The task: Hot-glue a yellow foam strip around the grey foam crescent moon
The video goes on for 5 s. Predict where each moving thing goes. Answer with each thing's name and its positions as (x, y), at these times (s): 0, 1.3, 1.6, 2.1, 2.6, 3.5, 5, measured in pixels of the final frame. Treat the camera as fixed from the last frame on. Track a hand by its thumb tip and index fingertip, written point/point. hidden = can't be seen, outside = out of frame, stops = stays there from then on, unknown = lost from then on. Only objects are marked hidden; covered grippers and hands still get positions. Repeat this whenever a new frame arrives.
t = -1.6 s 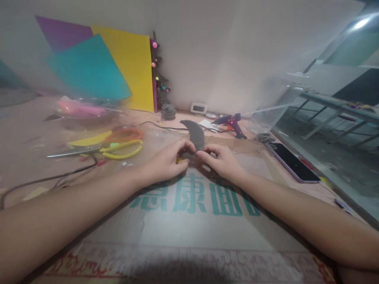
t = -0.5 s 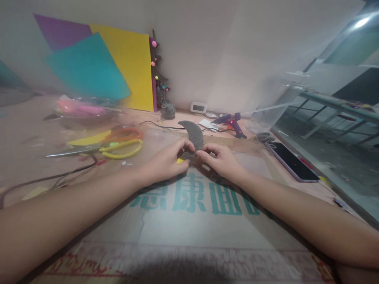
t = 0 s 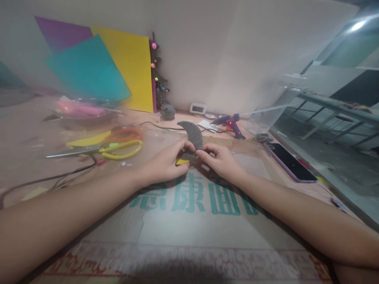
grey foam crescent with yellow strip: (195, 138) (197, 137) (197, 137) (195, 141) (194, 141) (189, 142) (183, 135)
left hand: (187, 164)/(193, 154) (188, 146)/(187, 149) (183, 148)/(187, 146) (182, 147)/(183, 146) (182, 148)/(183, 147) (190, 147)/(183, 153) (187, 141)/(174, 151)
right hand: (197, 153)/(201, 161) (203, 147)/(205, 156) (202, 148)/(203, 156) (200, 150)/(204, 159) (200, 151)/(202, 159) (199, 151)/(198, 159) (195, 154)/(193, 161)

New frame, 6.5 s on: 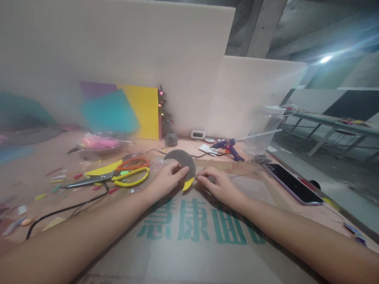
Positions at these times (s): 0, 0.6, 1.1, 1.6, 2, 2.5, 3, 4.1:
grey foam crescent with yellow strip: (187, 162) (191, 166) (187, 165) (185, 164) (185, 163) (184, 163) (186, 165) (178, 157)
blue hot glue gun: (226, 145) (226, 145) (226, 145) (226, 145) (226, 145) (227, 145) (229, 146) (219, 157)
left hand: (190, 168)/(181, 177) (192, 173)/(184, 179) (189, 174)/(194, 171) (190, 168)/(188, 176) (190, 166)/(186, 176) (188, 163)/(181, 175) (190, 165)/(182, 177) (181, 160)/(182, 168)
right hand: (198, 178)/(198, 182) (200, 176)/(199, 182) (201, 176)/(193, 173) (200, 177)/(193, 175) (209, 163)/(203, 160) (232, 151)/(235, 150) (233, 154)/(233, 149) (212, 162)/(213, 167)

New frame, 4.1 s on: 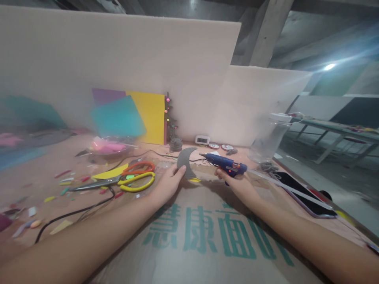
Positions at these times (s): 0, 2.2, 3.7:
blue hot glue gun: (225, 164) (221, 181) hidden
right hand: (218, 169)/(218, 173) (210, 187)/(219, 185) unknown

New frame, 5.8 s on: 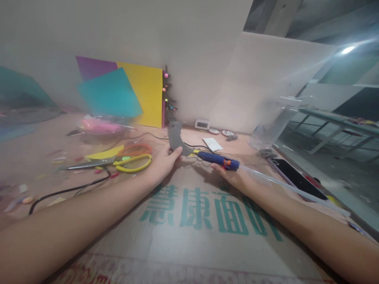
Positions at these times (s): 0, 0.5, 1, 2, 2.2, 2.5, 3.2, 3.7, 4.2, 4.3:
blue hot glue gun: (219, 161) (221, 159) (221, 158) (227, 147) (232, 139) (237, 139) (229, 139) (228, 141) (217, 147) (221, 151)
right hand: (210, 163)/(213, 163) (211, 161)/(215, 163) (213, 161)/(215, 162) (222, 149)/(223, 152) (229, 142)/(231, 143) (234, 144)/(235, 144) (237, 142)/(240, 142) (208, 161)/(207, 154) (221, 150)/(216, 148) (231, 146)/(227, 145)

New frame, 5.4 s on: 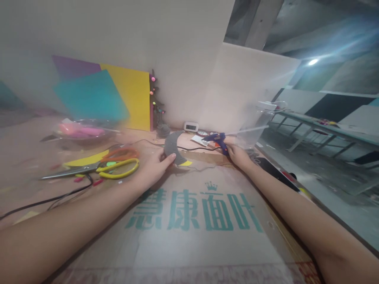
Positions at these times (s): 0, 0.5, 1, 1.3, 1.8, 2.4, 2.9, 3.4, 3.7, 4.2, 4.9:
grey foam crescent with yellow strip: (171, 148) (171, 148) (169, 146) (174, 152) (174, 152) (174, 151) (177, 154) (175, 153) (174, 151) (178, 150) (178, 149)
right hand: (227, 147)/(222, 145) (222, 141)/(220, 141) (191, 175)/(188, 176) (196, 166)/(194, 168) (197, 164)/(196, 167) (197, 164)/(196, 167) (203, 163)/(193, 161) (198, 165)/(197, 159) (195, 166)/(199, 174) (194, 167)/(194, 174) (193, 170)/(192, 176)

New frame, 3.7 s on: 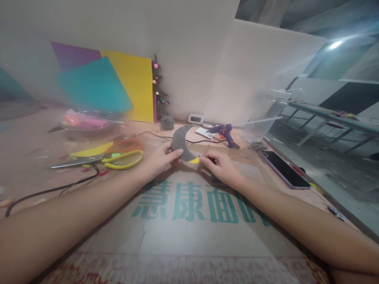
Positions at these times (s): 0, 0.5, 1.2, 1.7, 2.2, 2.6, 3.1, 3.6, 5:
grey foam crescent with yellow strip: (178, 143) (182, 142) (183, 141) (180, 140) (180, 140) (180, 139) (180, 140) (202, 151) (203, 151)
left hand: (186, 151)/(182, 153) (186, 156)/(183, 138) (188, 160)/(185, 149) (186, 154)/(183, 155) (182, 150)/(185, 155) (184, 151)/(184, 154) (183, 150)/(184, 150) (194, 177)/(196, 164) (213, 186)/(213, 179)
right hand: (200, 158)/(204, 167) (199, 160)/(199, 167) (198, 162)/(197, 168) (200, 157)/(199, 163) (200, 158)/(198, 162) (200, 159)/(198, 163) (200, 158)/(198, 163) (208, 147)/(210, 155) (208, 147)/(206, 152)

